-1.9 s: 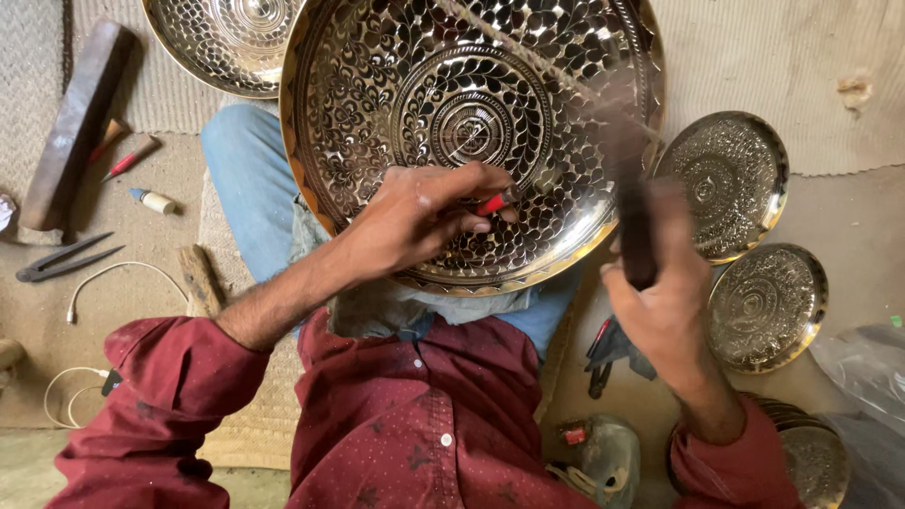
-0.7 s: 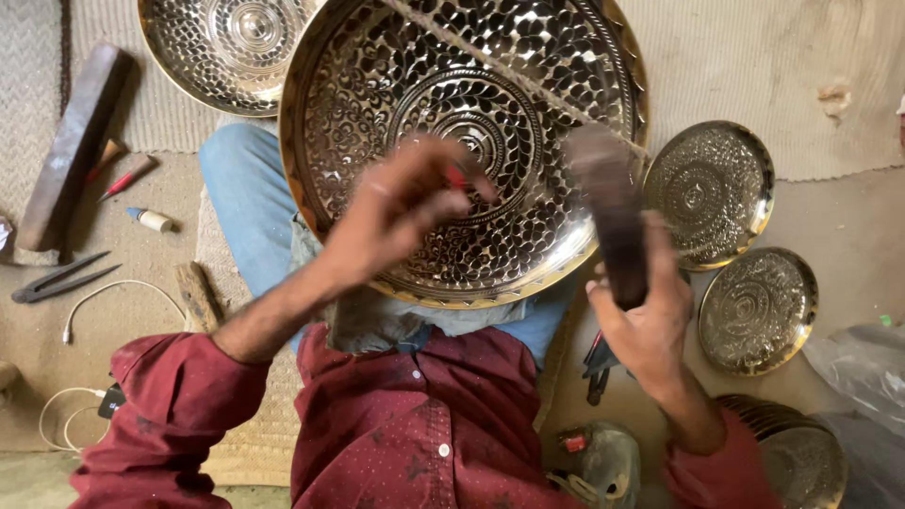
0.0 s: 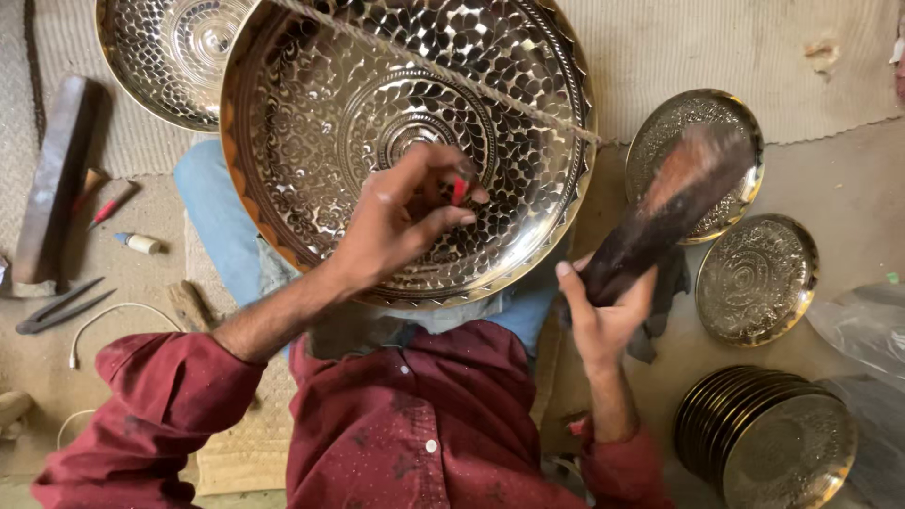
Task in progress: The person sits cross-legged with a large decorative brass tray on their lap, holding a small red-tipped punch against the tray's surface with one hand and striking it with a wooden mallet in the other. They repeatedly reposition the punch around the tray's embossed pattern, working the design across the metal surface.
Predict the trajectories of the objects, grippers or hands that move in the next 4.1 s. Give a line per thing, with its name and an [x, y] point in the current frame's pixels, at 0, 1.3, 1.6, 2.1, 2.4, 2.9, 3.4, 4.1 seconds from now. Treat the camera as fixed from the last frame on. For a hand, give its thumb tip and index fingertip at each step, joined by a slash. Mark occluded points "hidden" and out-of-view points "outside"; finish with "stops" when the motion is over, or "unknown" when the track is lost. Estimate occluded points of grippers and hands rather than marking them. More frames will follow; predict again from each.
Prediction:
dark wooden mallet: [656, 229] [581, 160] [594, 162] [563, 176] [643, 137] [696, 108] [586, 159] [622, 127]
small red metal punch: [458, 189] [472, 192] [478, 193] [486, 192] [492, 189] [487, 181] [469, 199] [474, 192]
left hand: [460, 196]/[466, 167] [476, 207]/[481, 167] [482, 210]/[492, 166] [494, 210]/[503, 171] [491, 212]/[501, 166] [487, 190]/[496, 153] [472, 207]/[479, 171] [479, 202]/[480, 167]
right hand: [565, 264]/[624, 233] [599, 214]/[609, 152] [598, 211]/[600, 154] [612, 204]/[624, 141] [615, 203]/[626, 143] [613, 201]/[655, 131] [625, 189]/[658, 132] [619, 206]/[623, 130]

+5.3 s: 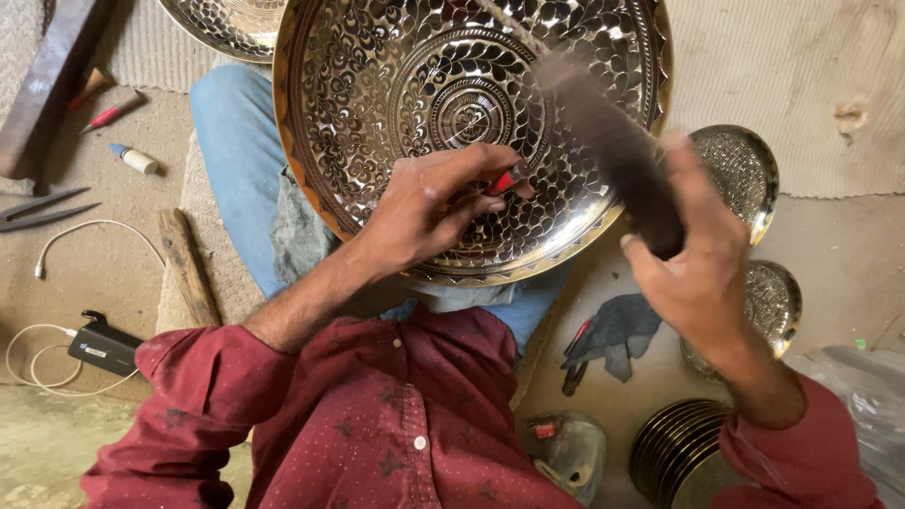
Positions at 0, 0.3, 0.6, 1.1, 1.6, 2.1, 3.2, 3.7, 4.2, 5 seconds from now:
dark wooden mallet: [619, 163] [609, 165] [614, 161] [579, 171] [566, 184] [671, 152] [550, 188] [576, 156] [607, 144] [565, 188]
small red metal punch: [503, 182] [502, 182] [496, 168] [489, 172] [448, 191] [451, 192] [454, 196] [458, 197] [455, 190] [439, 203]
left hand: [497, 196]/[518, 157] [496, 199]/[515, 157] [496, 184]/[513, 153] [485, 183]/[490, 154] [452, 206]/[453, 171] [456, 205]/[461, 171] [454, 208]/[459, 180] [452, 209]/[466, 182] [456, 203]/[473, 174] [445, 220]/[446, 184]
right hand: [633, 219]/[650, 141] [639, 222]/[655, 141] [643, 218]/[664, 144] [638, 212]/[636, 137] [620, 209]/[619, 170] [630, 211]/[714, 157] [609, 216]/[596, 154] [606, 223]/[596, 157] [607, 218]/[647, 148] [623, 203]/[597, 156]

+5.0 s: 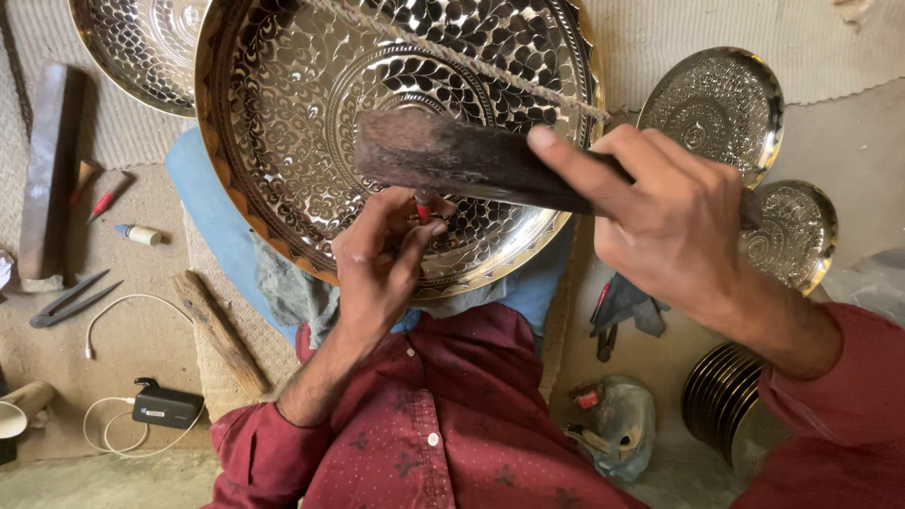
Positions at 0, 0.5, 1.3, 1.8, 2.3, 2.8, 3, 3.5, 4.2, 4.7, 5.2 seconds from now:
dark wooden mallet: [537, 170] [544, 185] [526, 161] [521, 175] [550, 117] [547, 152] [658, 223] [628, 189] [547, 153] [562, 204] [549, 153]
small red metal punch: [423, 211] [423, 213] [428, 208] [432, 208] [424, 202] [394, 199] [408, 213] [426, 225] [433, 225] stops
left hand: [433, 224]/[424, 191] [433, 221]/[423, 185] [434, 221]/[430, 185] [438, 221]/[433, 194] [434, 216]/[429, 183] [415, 211]/[394, 181] [426, 227]/[401, 186] [437, 246]/[417, 201] [441, 245]/[432, 201] stops
right hand: [604, 167]/[556, 135] [579, 168]/[541, 131] [602, 175]/[529, 151] [594, 178]/[542, 141] [590, 183]/[569, 115] [591, 186]/[587, 145] [569, 234]/[621, 209] [575, 252]/[622, 197] [613, 217]/[542, 174] [622, 215]/[549, 157] [620, 215]/[560, 139]

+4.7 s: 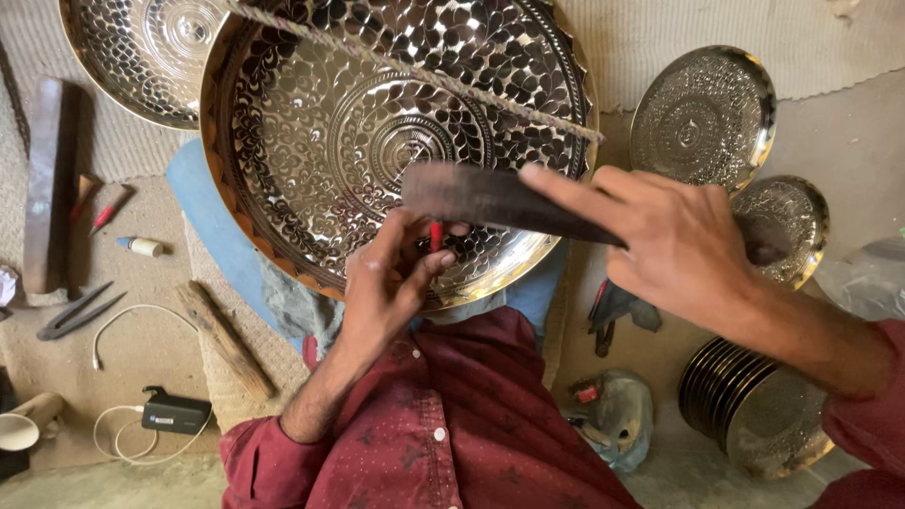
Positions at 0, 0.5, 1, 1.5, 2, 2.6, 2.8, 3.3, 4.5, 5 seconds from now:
dark wooden mallet: [559, 209] [545, 161] [567, 211] [555, 155] [555, 195] [535, 173] [534, 172] [556, 207] [562, 137] [538, 182]
left hand: [442, 249]/[435, 207] [442, 252]/[434, 203] [443, 253]/[436, 205] [440, 246]/[428, 207] [434, 245]/[426, 213] [432, 246]/[421, 206] [432, 246]/[421, 208] [433, 245]/[426, 213] [426, 240]/[422, 207] [438, 250]/[429, 210]
right hand: [618, 219]/[545, 165] [616, 219]/[556, 149] [621, 222]/[559, 158] [609, 215]/[584, 134] [642, 206]/[557, 168] [599, 219]/[560, 144] [605, 218]/[561, 152] [609, 219]/[542, 170] [606, 211]/[582, 133] [606, 207]/[557, 150]

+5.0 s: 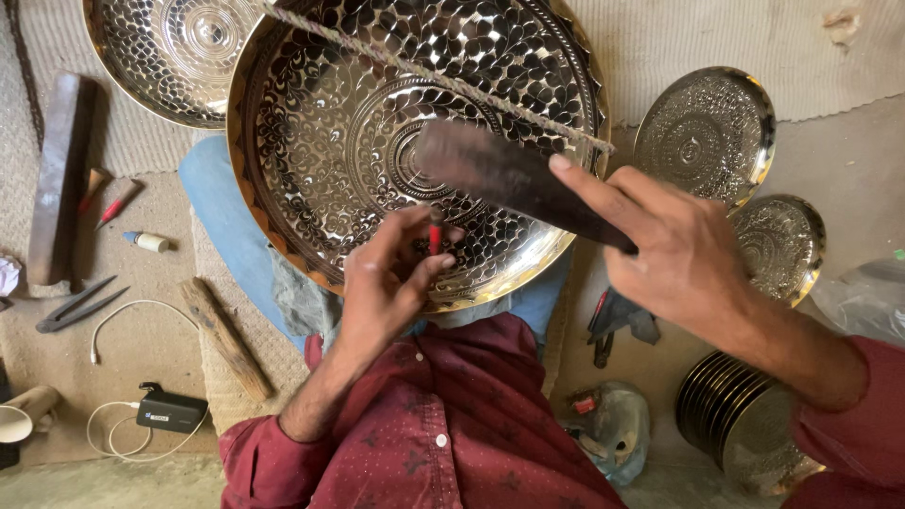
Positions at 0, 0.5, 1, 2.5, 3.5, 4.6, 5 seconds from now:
dark wooden mallet: [544, 191] [549, 184] [559, 217] [564, 217] [664, 240] [597, 157] [586, 151]
small red metal punch: [436, 235] [438, 233] [441, 232] [439, 237] [478, 151] [495, 163] [497, 164]
left hand: [443, 254]/[435, 215] [442, 253]/[437, 207] [448, 254]/[444, 206] [444, 253]/[439, 208] [483, 171]/[485, 126] [504, 177]/[517, 129] [506, 173]/[521, 135]
right hand: [610, 218]/[565, 160] [608, 243]/[578, 160] [620, 239]/[568, 178] [612, 227]/[568, 171] [572, 265]/[624, 233] [661, 208]/[725, 132] [638, 197]/[682, 116]

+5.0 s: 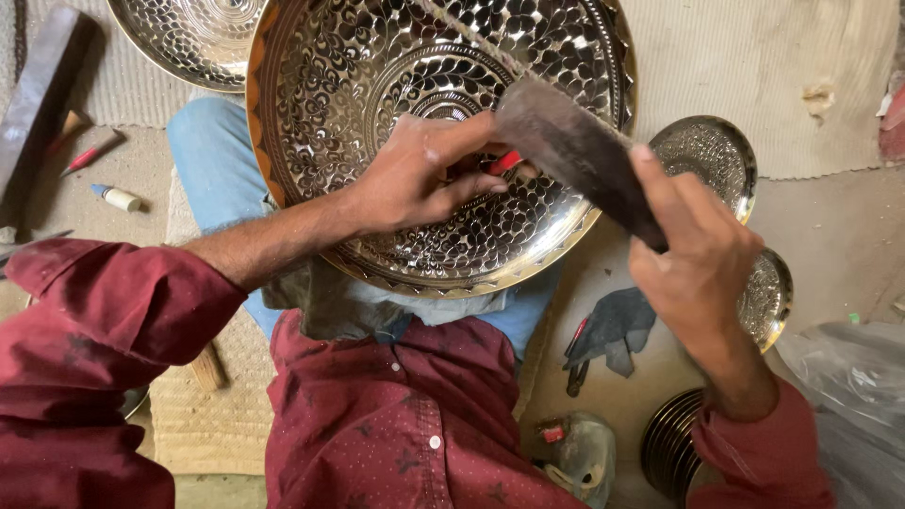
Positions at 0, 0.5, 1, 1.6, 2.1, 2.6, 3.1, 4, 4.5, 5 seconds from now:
dark wooden mallet: [591, 165] [641, 144] [628, 158] [698, 127] [787, 190] [654, 143] [589, 168] [606, 164] [714, 136] [735, 163]
left hand: [512, 174]/[534, 135] [506, 186]/[530, 136] [505, 179]/[529, 138] [506, 163]/[531, 138] [513, 183]/[533, 135] [508, 188]/[529, 138] [498, 184]/[522, 143] [514, 192]/[547, 140] [508, 181]/[526, 131] [503, 195]/[530, 145]
right hand: [635, 219]/[690, 139] [636, 210]/[669, 127] [636, 212]/[672, 124] [644, 214]/[695, 134] [666, 211]/[804, 153] [624, 219]/[673, 145] [616, 218]/[676, 142] [629, 225]/[667, 145] [622, 225]/[705, 139] [652, 216]/[742, 172]

